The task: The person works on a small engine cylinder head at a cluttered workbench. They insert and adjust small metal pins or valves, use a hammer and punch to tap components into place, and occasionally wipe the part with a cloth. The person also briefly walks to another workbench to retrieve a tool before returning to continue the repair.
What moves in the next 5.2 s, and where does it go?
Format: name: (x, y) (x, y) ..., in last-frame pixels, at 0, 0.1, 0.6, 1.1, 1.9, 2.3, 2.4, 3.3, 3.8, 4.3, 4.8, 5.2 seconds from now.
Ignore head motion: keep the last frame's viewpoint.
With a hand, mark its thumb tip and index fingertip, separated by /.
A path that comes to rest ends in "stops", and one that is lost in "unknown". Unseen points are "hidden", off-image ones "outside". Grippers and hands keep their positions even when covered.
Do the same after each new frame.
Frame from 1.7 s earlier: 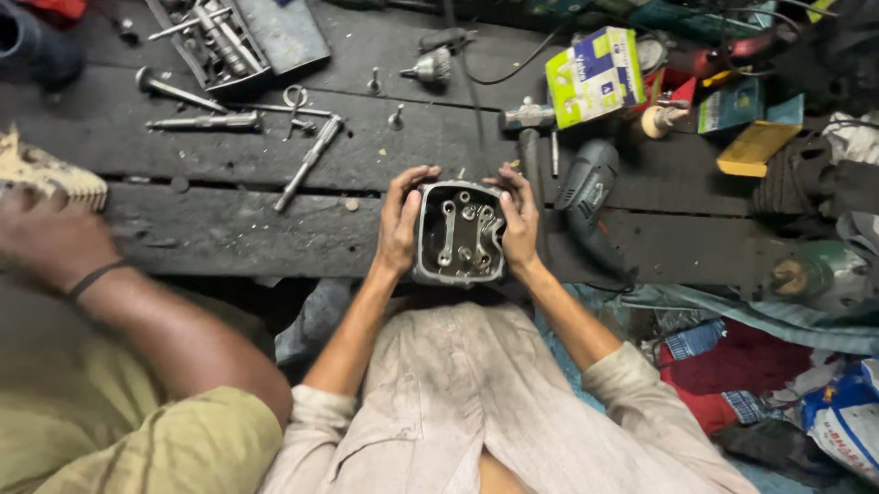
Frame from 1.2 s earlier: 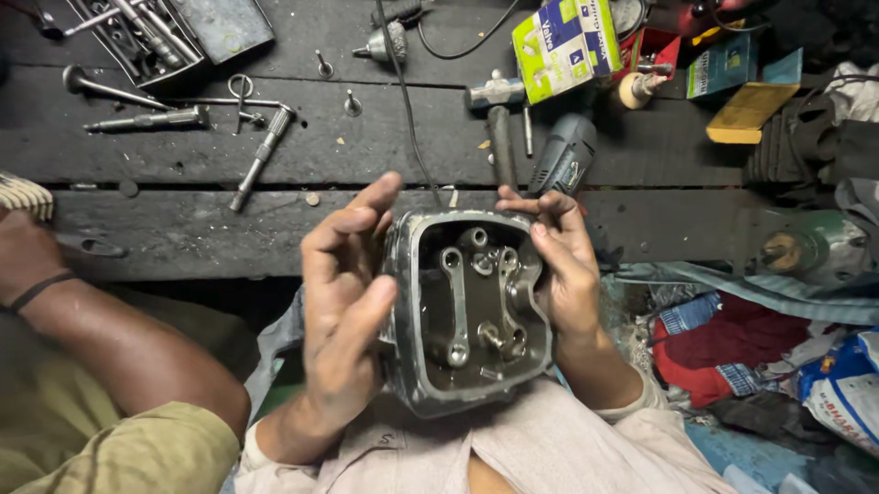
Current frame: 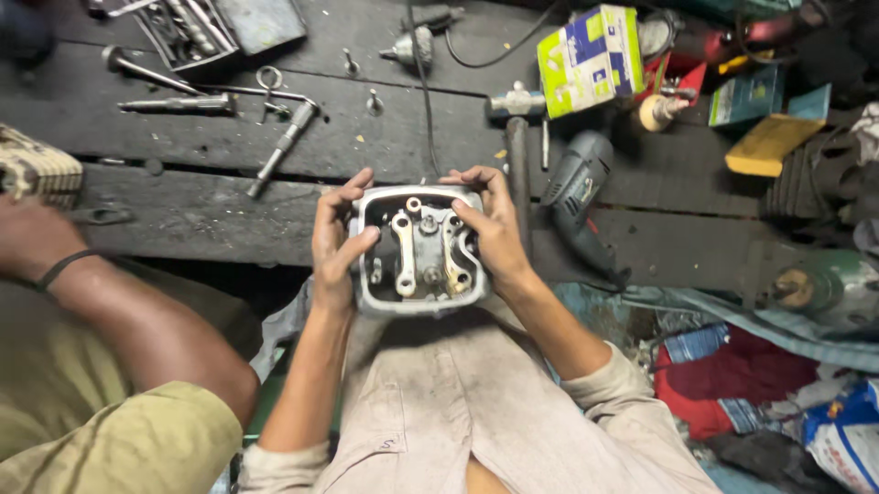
small engine cylinder head: (419, 248) (410, 231) (414, 207) (409, 198) (395, 194) (398, 192) (398, 192) (398, 192) (374, 173) (361, 244) (382, 232) (392, 234)
small engine valve: (349, 62) (349, 62) (349, 62) (382, 121) (427, 203) (427, 206) (421, 219) (462, 228) (479, 234) (493, 240) (389, 250) hidden
left hand: (371, 233)/(356, 192) (369, 216)/(351, 182) (378, 181)/(357, 149) (366, 182)/(356, 159) (344, 165)/(340, 149) (349, 164)/(344, 149) (350, 164)/(344, 149) (367, 174)/(365, 156) (439, 193)/(424, 184) (333, 288)/(338, 266) (390, 271)/(384, 260) (399, 274)/(403, 268)
right hand: (458, 201)/(465, 176) (447, 189)/(453, 169) (379, 49)/(384, 24) (446, 43)/(451, 30) (441, 210)/(452, 209) (440, 214)/(452, 214) (432, 224)/(442, 224) (492, 232)/(497, 218) (560, 213)/(572, 193) (482, 216)/(485, 200) (398, 233)/(407, 227) (402, 242)/(406, 237)

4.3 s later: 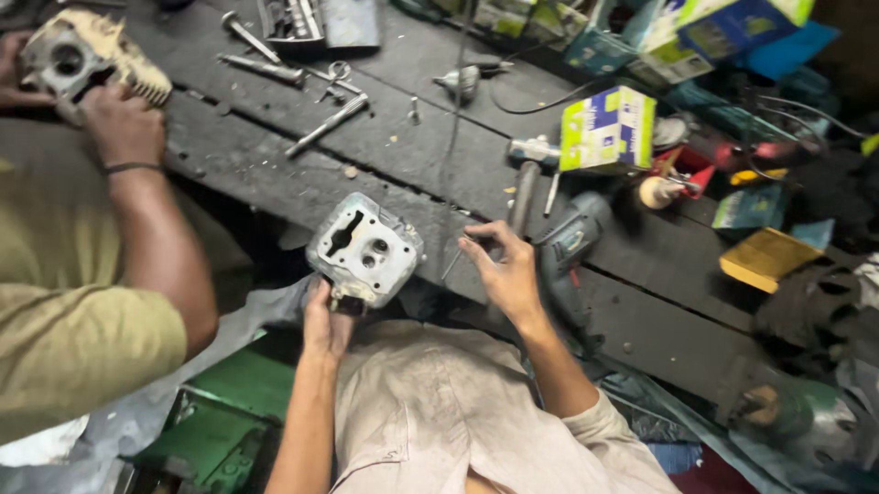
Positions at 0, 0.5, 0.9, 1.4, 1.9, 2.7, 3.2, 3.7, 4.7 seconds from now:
small engine cylinder head: (364, 250) (378, 247) (380, 250) (389, 247) (378, 249) (377, 254) (374, 250) (370, 241) (389, 199)
small engine valve: (453, 261) (385, 245) hidden hidden hidden hidden hidden hidden hidden
left hand: (321, 274)/(334, 258) (375, 277)/(377, 269) (381, 281)/(389, 279) (388, 276)/(396, 279) (381, 276)/(387, 269) (379, 274)/(391, 270) (379, 271)/(390, 267) (370, 269)/(378, 256) (364, 235)/(367, 170)
right hand: (461, 246)/(468, 233) (389, 242)/(398, 238) (390, 251)/(394, 247) (386, 284)/(381, 259) (383, 293)/(379, 264) (377, 289)/(375, 263) (376, 287)/(376, 263) (384, 287)/(375, 259) (419, 159)/(404, 146)

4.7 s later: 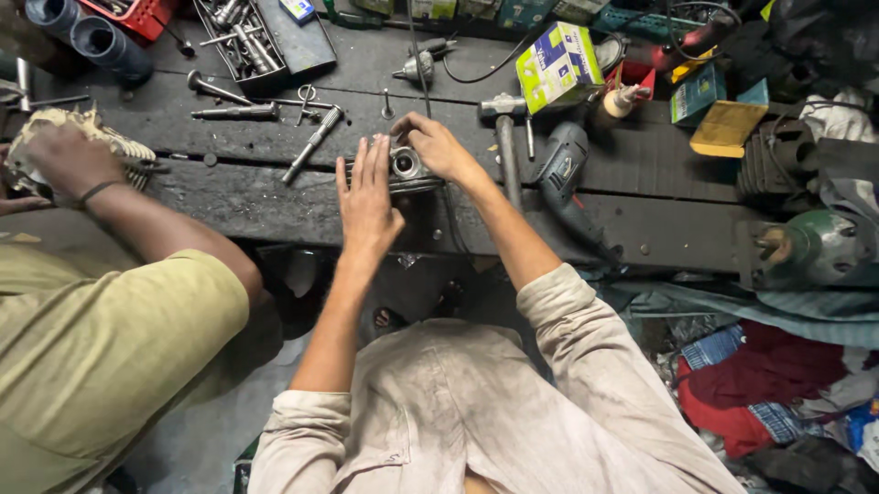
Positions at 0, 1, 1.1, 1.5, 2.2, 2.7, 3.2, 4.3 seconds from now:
left hand: (390, 208)/(382, 139) (411, 211)/(378, 140) (417, 213)/(380, 144) (426, 216)/(381, 145) (407, 209)/(384, 140) (415, 204)/(384, 143) (405, 209)/(383, 142) (420, 213)/(383, 147)

